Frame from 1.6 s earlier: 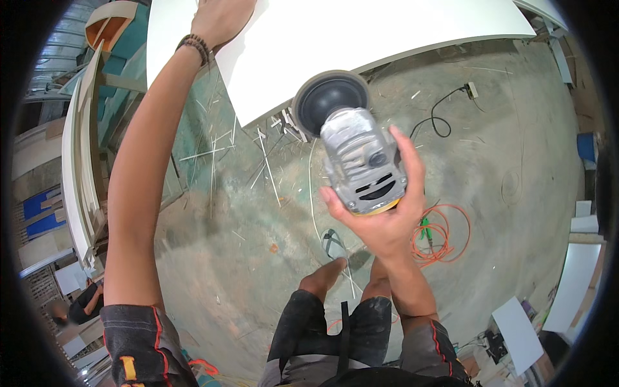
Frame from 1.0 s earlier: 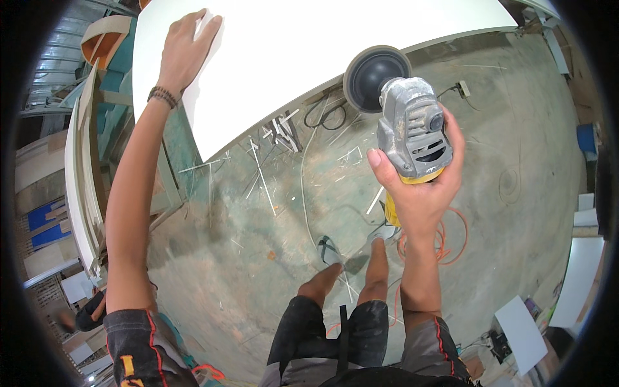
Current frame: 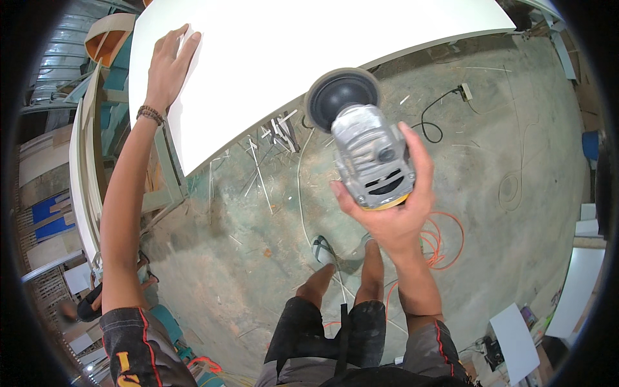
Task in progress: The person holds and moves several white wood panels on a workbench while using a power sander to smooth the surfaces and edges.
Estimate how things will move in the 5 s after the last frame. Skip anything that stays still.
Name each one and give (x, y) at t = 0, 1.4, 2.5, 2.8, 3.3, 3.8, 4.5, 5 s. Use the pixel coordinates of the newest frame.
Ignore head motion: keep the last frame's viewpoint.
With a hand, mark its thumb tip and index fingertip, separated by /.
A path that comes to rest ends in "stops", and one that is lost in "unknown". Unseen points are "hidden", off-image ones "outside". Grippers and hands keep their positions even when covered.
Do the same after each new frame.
yellow and gray power sander: (368, 150) (493, 87) (508, 85) (528, 80) (534, 84) (490, 95) (571, 265) (554, 264)
left hand: (196, 41)/(183, 28) (188, 50)/(180, 35) (180, 55)/(175, 38) unknown
right hand: (339, 184)/(406, 125) (473, 100)/(507, 80) (490, 104)/(521, 78) (516, 86)/(534, 76) (524, 89)/(538, 81) (470, 121)/(507, 80) (559, 277)/(582, 259) (539, 273)/(567, 253)

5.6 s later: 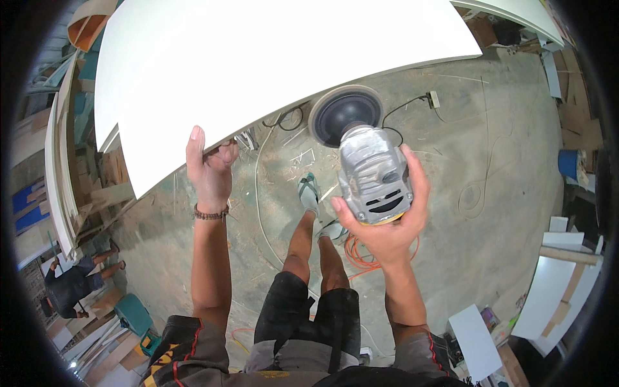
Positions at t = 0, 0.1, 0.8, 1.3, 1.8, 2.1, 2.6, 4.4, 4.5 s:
yellow and gray power sander: (369, 169) (361, 170) (419, 144) (400, 150) (469, 196) (513, 279) (515, 344) (527, 333) (528, 334)
large white wood panel: (261, 48) (262, 50) (264, 53) (267, 48) (262, 41) (277, 3) (218, 31) (207, 53) (207, 53)
left hand: (191, 130)/(213, 133) (189, 134)/(213, 143) (187, 134)/(211, 144) (183, 134)/(210, 138) (283, 78)/(324, 79) (354, 49)/(349, 70) (235, 175)/(246, 164) (104, 76)/(99, 86) (103, 76)/(97, 86)
right hand: (338, 203)/(405, 149) (329, 205)/(395, 147) (382, 169)/(447, 132) (366, 181)/(432, 132) (448, 207)/(488, 191) (500, 284)/(523, 272) (512, 349)/(528, 338) (555, 326)/(556, 307) (556, 323)/(556, 304)

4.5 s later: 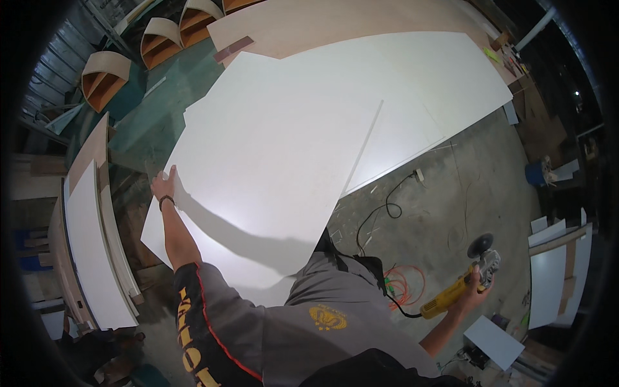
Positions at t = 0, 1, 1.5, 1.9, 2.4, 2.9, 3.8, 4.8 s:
yellow and gray power sander: (476, 276) (482, 276) (486, 274) (485, 278) (480, 261) (395, 285) (271, 315) (265, 314)
large white wood panel: (266, 160) (281, 180) (299, 169) (303, 159) (264, 194) stops
left hand: (173, 167)/(159, 172) (188, 164)/(175, 163) (225, 128)/(210, 125) (240, 115)/(224, 107) (239, 230)/(225, 216) (245, 241)/(232, 221) stops
right hand: (479, 268)/(487, 267) (480, 273)/(490, 269) (486, 269)/(496, 272) (486, 273)/(495, 275) (475, 265)/(493, 257) (378, 297)/(409, 274) (266, 323)/(281, 310) (259, 323)/(275, 308)

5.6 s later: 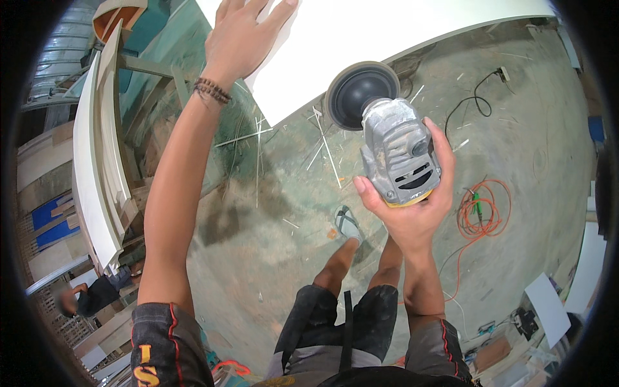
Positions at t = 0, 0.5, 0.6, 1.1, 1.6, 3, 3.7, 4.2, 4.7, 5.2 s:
yellow and gray power sander: (395, 147) (442, 120) (452, 114) (495, 90) (523, 73) (553, 65) (555, 58) (563, 51) hidden hidden
left hand: (288, 7)/outside (286, 17)/outside (284, 18)/outside (276, 20)/outside (268, 27)/outside outside outside outside stops
right hand: (360, 181)/(430, 122) (411, 148)/(466, 101) (421, 140)/(474, 96) (472, 105)/(508, 79) (510, 82)/(529, 68) (549, 78)/(557, 60) (553, 69)/(558, 52) unknown

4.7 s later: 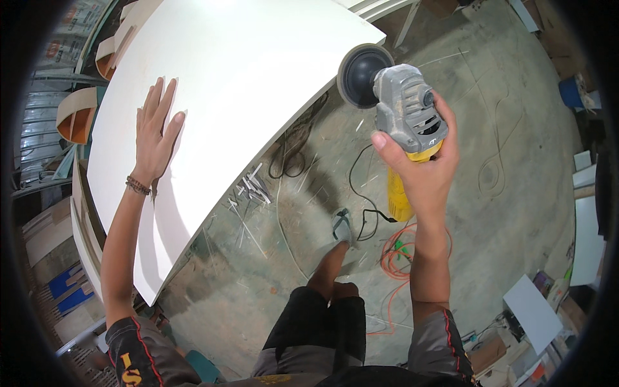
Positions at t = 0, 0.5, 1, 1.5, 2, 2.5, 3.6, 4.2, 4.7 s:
yellow and gray power sander: (404, 111) (439, 93) (410, 109) (311, 198) (278, 227) (370, 193) outside outside outside
large white wood panel: (203, 106) (203, 106) (203, 106) (203, 106) (203, 106) (203, 106) (182, 106) (172, 148) (169, 156)
left hand: (182, 116)/(173, 84) (183, 118)/(172, 86) (180, 117)/(171, 85) (185, 113)/(175, 82) (182, 108)/(173, 80) (180, 104)/(173, 81) (180, 207)/(202, 208) (140, 254)/(153, 259) (108, 220)/(113, 226)
right hand: (378, 136)/(422, 94) (419, 104)/(450, 86) (384, 133)/(428, 91) (301, 228)/(333, 164) (275, 253)/(293, 197) (340, 224)/(396, 172) outside outside outside

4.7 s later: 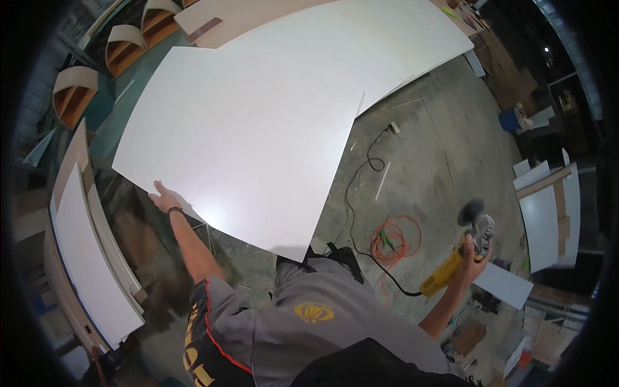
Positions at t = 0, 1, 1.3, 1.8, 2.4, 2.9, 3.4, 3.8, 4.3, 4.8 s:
yellow and gray power sander: (471, 242) (433, 218) (387, 218) (320, 249) (290, 261) (297, 258) (293, 260) (307, 247) (328, 228) (350, 206)
large white wood panel: (242, 135) (284, 175) stops
left hand: (156, 181)/(149, 194) (230, 166)/(210, 152) (274, 161)/(262, 137) (290, 164)/(280, 132) (290, 162)/(278, 131) (290, 161)/(279, 130) (289, 161)/(277, 132) (287, 160)/(277, 131) (283, 164)/(273, 137) (275, 166)/(273, 140)
right hand: (471, 238)/(486, 236) (421, 223)/(445, 212) (375, 229)/(400, 204) (313, 265)/(331, 236) (287, 274)/(301, 250) (290, 271)/(307, 245) (287, 273)/(303, 247) (297, 261)/(318, 234) (316, 242)/(338, 215) (338, 219)/(360, 194)

